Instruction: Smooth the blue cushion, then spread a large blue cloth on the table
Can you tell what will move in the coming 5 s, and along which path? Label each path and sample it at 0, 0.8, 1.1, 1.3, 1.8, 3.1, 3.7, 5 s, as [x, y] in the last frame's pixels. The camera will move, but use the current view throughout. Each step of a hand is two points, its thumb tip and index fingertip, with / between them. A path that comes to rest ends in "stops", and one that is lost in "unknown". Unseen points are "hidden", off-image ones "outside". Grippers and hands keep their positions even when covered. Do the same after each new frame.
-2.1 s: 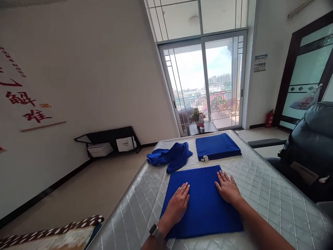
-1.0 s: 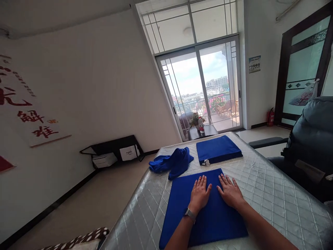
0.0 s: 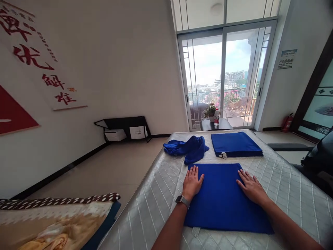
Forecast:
left hand: [203, 175]/[197, 167] [202, 175]/[197, 167] [203, 176]/[198, 168] [203, 177]/[198, 168] [237, 174]/[232, 166] [197, 170]/[196, 164] [196, 165]/[197, 163] [195, 161]/[197, 160]
right hand: [238, 182]/[238, 171] [233, 171]/[234, 164] [234, 171]/[235, 164] [236, 172]/[237, 165] stops

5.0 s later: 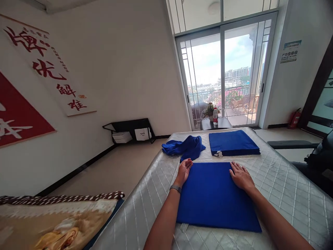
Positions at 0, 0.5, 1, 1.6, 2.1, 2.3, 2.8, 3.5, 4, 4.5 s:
left hand: [188, 160]/[190, 159] [188, 161]/[190, 160] [198, 159]/[196, 158] [233, 168]/[232, 164] [196, 168]/[196, 163] [190, 169]/[189, 163] [190, 169]/[190, 163] [233, 179]/[231, 169] [194, 183]/[194, 173] [185, 188]/[187, 176]

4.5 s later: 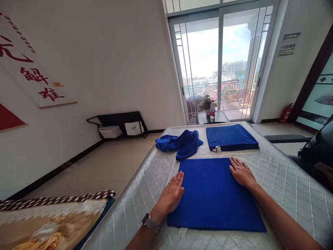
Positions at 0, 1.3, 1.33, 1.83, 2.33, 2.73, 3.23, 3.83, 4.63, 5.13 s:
left hand: [183, 187]/[184, 174] [182, 188]/[184, 175] [182, 188]/[184, 175] [205, 190]/[210, 182] [239, 179]/[244, 173] [205, 178]/[209, 171] [172, 190]/[179, 182] [205, 198]/[213, 183] [206, 193]/[205, 180] [175, 194]/[175, 182]
right hand: [231, 167]/[230, 158] [235, 185]/[236, 173] [235, 184]/[236, 173] [245, 188]/[239, 178] [246, 188]/[241, 176] [246, 188]/[242, 175] [245, 188]/[240, 175] [236, 187]/[237, 175] [242, 187]/[239, 175] [240, 188]/[238, 175]

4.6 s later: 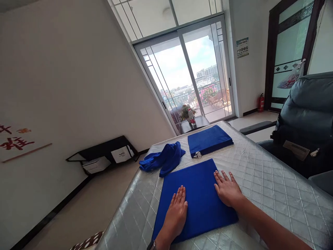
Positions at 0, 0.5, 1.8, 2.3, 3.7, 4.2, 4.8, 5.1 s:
left hand: [185, 202]/[185, 188] [155, 213]/[157, 200] [193, 213]/[198, 200] [220, 192]/[219, 177] [167, 202]/[162, 192] [198, 201]/[196, 184] [215, 184]/[213, 173] [194, 188]/[192, 178]
right hand: [215, 184]/[214, 174] [215, 186]/[214, 174] [213, 193]/[214, 180] [223, 207]/[213, 181] [208, 182]/[210, 169] [209, 182]/[213, 170] [213, 184]/[212, 172] [211, 182]/[213, 170]

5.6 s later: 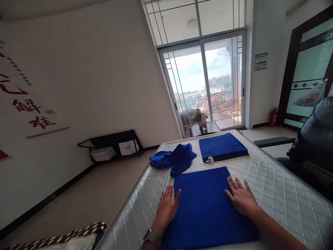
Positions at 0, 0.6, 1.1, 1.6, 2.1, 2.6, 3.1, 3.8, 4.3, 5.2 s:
left hand: [179, 195]/[175, 186] [184, 194]/[179, 184] [184, 195]/[181, 184] [210, 191]/[206, 180] [227, 177]/[224, 169] [194, 178]/[189, 172] [187, 179]/[180, 174] [186, 181]/[180, 175] [192, 180]/[184, 174] [201, 181]/[198, 173]

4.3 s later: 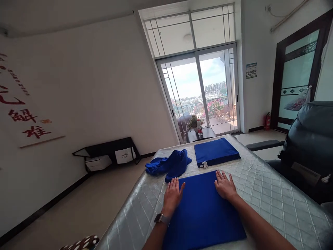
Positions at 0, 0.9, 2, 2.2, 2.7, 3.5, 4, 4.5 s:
left hand: [185, 185]/[178, 179] [194, 185]/[191, 178] [179, 187]/[173, 182] [179, 187]/[173, 182] [179, 188]/[174, 182] [220, 193]/[218, 181] [211, 191]/[206, 181] [183, 198]/[179, 189]
right hand: [217, 182]/[216, 172] [217, 181]/[216, 172] [215, 182]/[215, 173] [215, 184]/[215, 174] [216, 188]/[217, 177] stops

